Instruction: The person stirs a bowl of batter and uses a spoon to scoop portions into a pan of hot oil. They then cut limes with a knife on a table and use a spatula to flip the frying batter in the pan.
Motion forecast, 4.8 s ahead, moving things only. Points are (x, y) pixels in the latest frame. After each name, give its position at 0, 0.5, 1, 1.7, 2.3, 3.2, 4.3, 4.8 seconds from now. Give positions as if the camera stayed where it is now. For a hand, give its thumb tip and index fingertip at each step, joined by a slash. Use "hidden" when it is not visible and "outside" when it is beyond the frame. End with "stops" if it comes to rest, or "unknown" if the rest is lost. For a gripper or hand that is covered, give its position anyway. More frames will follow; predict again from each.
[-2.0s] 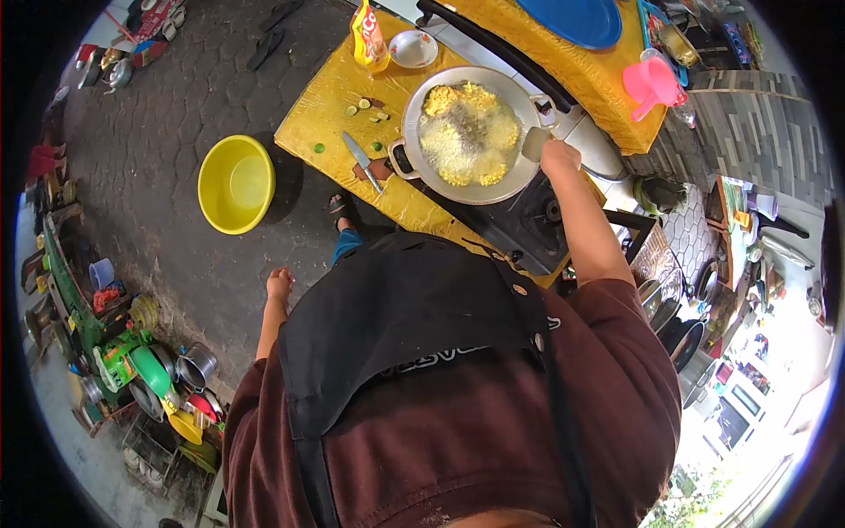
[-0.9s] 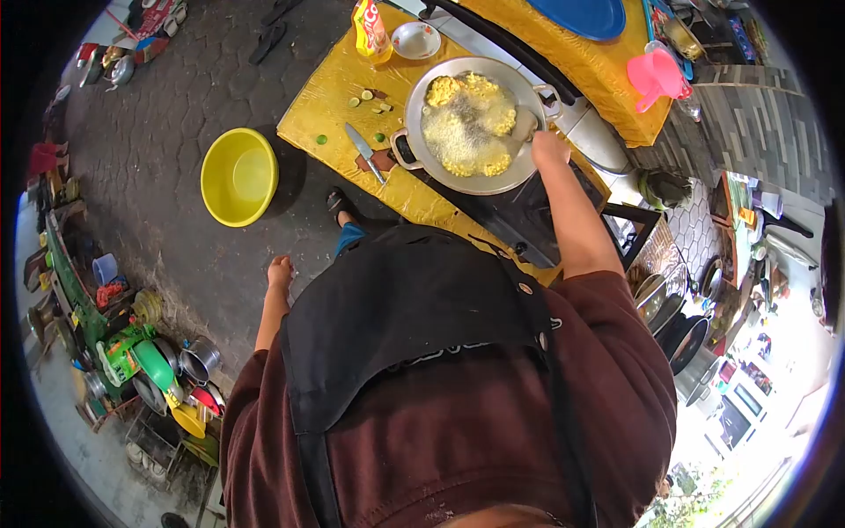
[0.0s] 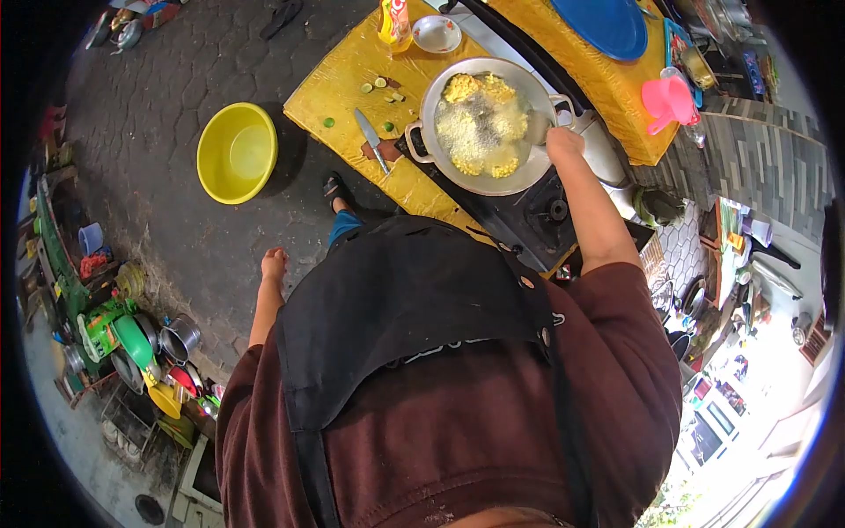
metal spatula: (537, 129) (516, 141) (507, 189) (485, 177) (465, 163) (436, 136) stops
left hand: (281, 249)/(283, 247) (282, 250)/(284, 248) (274, 251)/(276, 249) (252, 215)/(255, 213) (242, 194)/(246, 194) (222, 184)/(227, 183) stops
right hand: (557, 142)/(556, 141) (553, 156)/(552, 152) (529, 186)/(533, 190) (510, 178)/(521, 185) (494, 167)/(497, 175) (464, 147)/(469, 157) (466, 140)/(467, 149) (458, 150)/(457, 162)

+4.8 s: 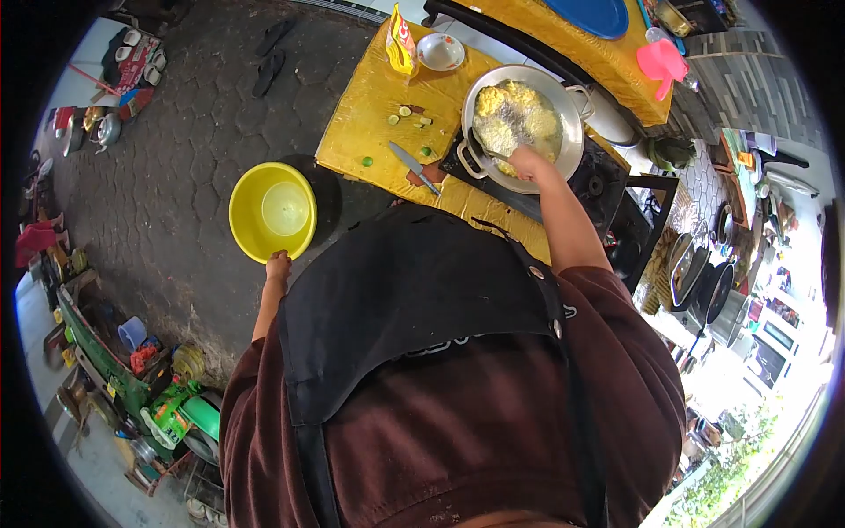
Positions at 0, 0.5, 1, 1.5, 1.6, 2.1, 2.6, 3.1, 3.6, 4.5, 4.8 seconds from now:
metal spatula: (488, 152) (488, 154) (492, 145) (487, 148) (488, 144) (486, 142) (487, 143) (516, 138) (487, 148) (488, 147) (504, 142)
right hand: (516, 162)/(520, 174) (512, 164)/(519, 174) (519, 153)/(524, 163) (514, 156)/(518, 164) (517, 153)/(522, 160) (510, 151)/(514, 157) (505, 153)/(511, 160) (547, 164)/(538, 168) (511, 168)/(511, 175) (507, 162)/(509, 166) (527, 169)/(520, 172)

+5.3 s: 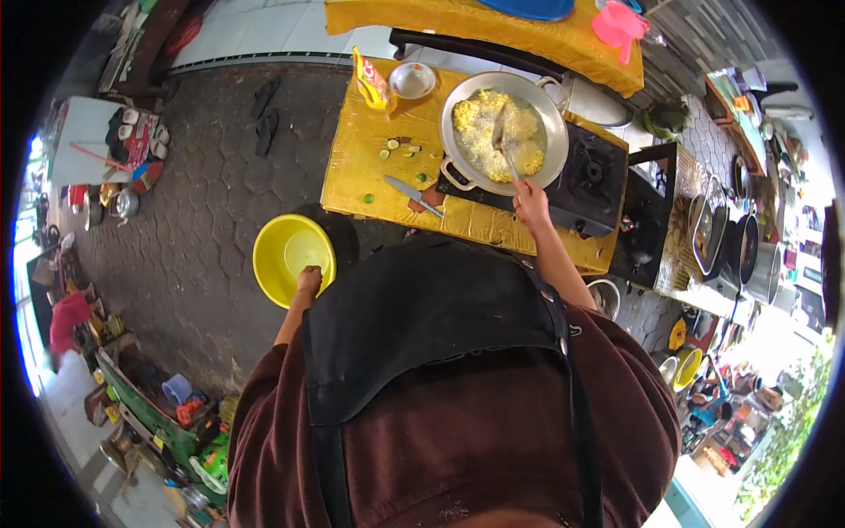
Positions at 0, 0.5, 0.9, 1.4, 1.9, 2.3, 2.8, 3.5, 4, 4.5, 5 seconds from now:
metal spatula: (503, 145) (495, 159) (489, 157) (406, 175) (337, 185) (323, 225) (344, 208) (471, 154) (491, 158) (495, 139) (446, 139)
steel kitchen knife: (412, 194) (412, 194) (412, 194) (412, 194) (409, 191) (414, 194) (412, 198) (491, 173) (516, 162) (540, 148) (497, 194)
left hand: (319, 268)/(322, 269) (355, 242)/(357, 242) (434, 220)/(436, 224) (439, 214)/(444, 215) (358, 221)/(363, 222) (334, 259)/(340, 262) (354, 249)/(354, 253) (463, 203)/(455, 208) (478, 203)/(471, 208) (473, 192)/(464, 191) (452, 194)/(449, 202)
right hand: (519, 183)/(515, 183) (519, 197)/(526, 200) (514, 195)/(518, 194) (451, 218)/(454, 205) (415, 219)/(421, 214) (425, 210)/(427, 201) (425, 214)/(430, 207) (501, 199)/(507, 189) (525, 196)/(530, 195) (548, 184)/(551, 184) (523, 214)/(523, 203)

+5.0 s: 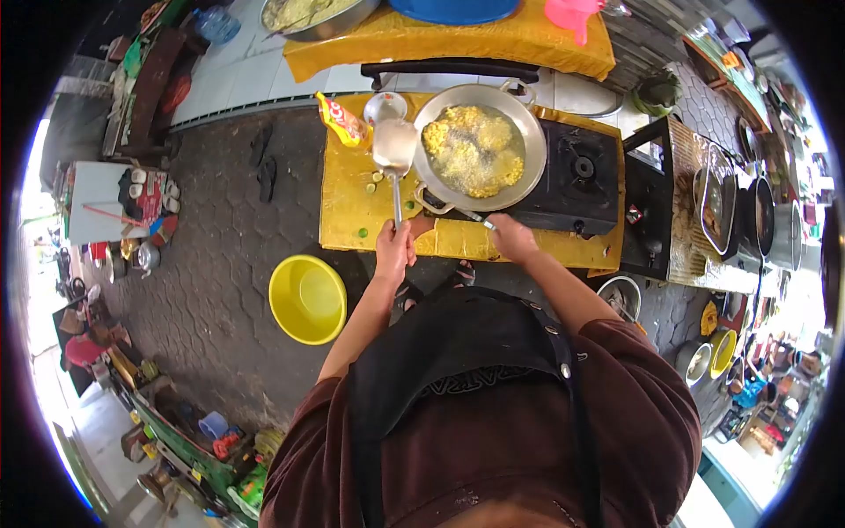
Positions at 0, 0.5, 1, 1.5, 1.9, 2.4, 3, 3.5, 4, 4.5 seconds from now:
metal spatula: (395, 172) (353, 254) (377, 222) (495, 168) (530, 138) (521, 134) (510, 144) (506, 155) (515, 145) (518, 125)
steel kitchen knife: (467, 214) (409, 229) (403, 217) stops
yellow corn fritter: (492, 133) (492, 133) (492, 133) (492, 133) (492, 133) (492, 133) (483, 136) (480, 139) (495, 128) (487, 116)
left hand: (410, 224)/(409, 232) (367, 282)/(374, 287) (372, 256)/(392, 270) (386, 254)/(398, 260) (317, 341)/(330, 343) (389, 337)/(400, 339) (400, 341)/(411, 343) (402, 336)/(412, 339) (407, 330)/(417, 333) (410, 335)/(421, 336)
right hand: (495, 229)/(496, 218) (432, 240)/(425, 229) (391, 260)/(394, 269) (517, 206)/(524, 200) (555, 153)/(558, 149) (544, 137)/(546, 138) (534, 148)/(529, 142) (530, 165)/(527, 160) (546, 146)/(543, 148) (550, 127)/(546, 130)

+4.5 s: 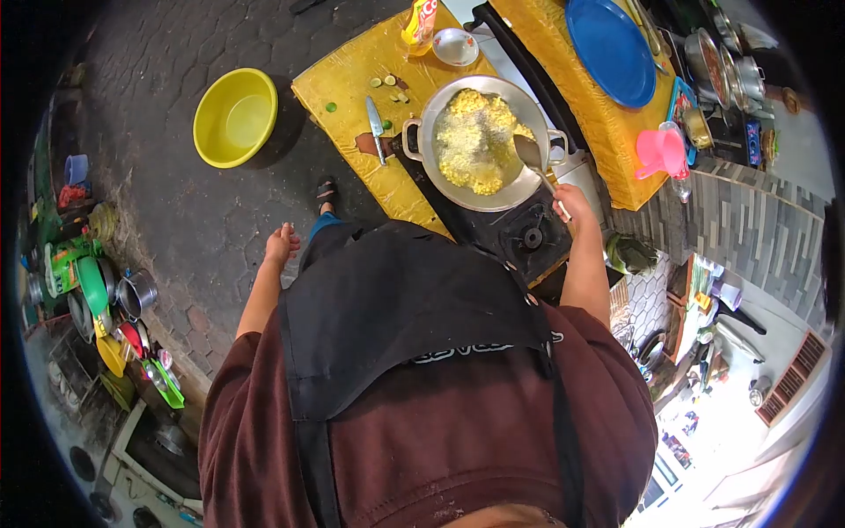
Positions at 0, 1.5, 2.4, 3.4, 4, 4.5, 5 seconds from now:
metal spatula: (536, 165) (482, 150) (482, 140) (472, 193) (468, 186) (462, 173) (467, 182)
left hand: (288, 224)/(295, 233) (265, 228)/(271, 236) (263, 232)/(270, 239) (248, 213)/(255, 222) stops
right hand: (555, 192)/(550, 190) (503, 173)/(502, 164) (507, 151)/(508, 150) (503, 189)/(500, 195) (495, 189)/(495, 195) (488, 176)/(485, 185) (493, 180)/(492, 192)

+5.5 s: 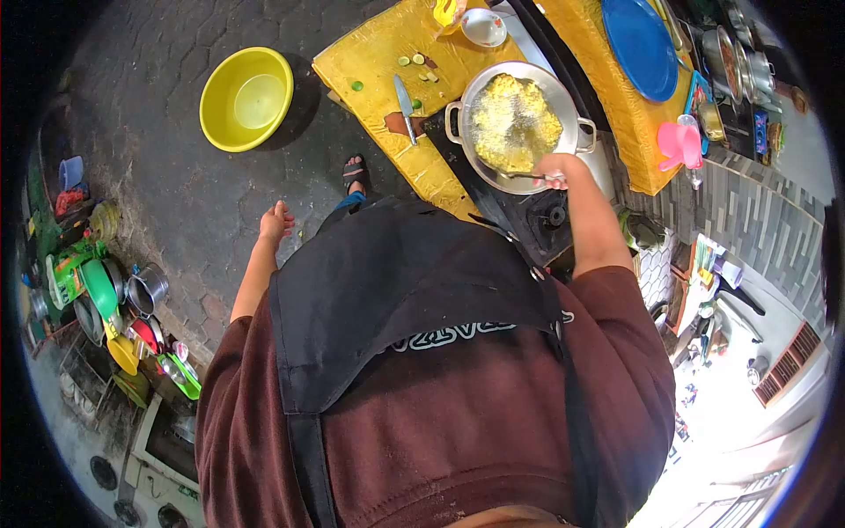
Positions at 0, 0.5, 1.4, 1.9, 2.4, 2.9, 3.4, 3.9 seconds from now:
metal spatula: (515, 174) (513, 175) (540, 195) (560, 178) (541, 133) stops
left hand: (282, 202)/(290, 210) (287, 201)/(294, 210) (294, 206)/(300, 214) (298, 204)/(304, 213) (311, 211)/(317, 219) (316, 206)/(323, 214) stops
right hand: (537, 176)/(537, 185) (533, 179)/(537, 187) (565, 191)/(569, 198) (588, 180)/(587, 178) (572, 147)/(571, 144) (577, 148)/(576, 143) (576, 151)/(571, 149) (574, 157)/(576, 152)

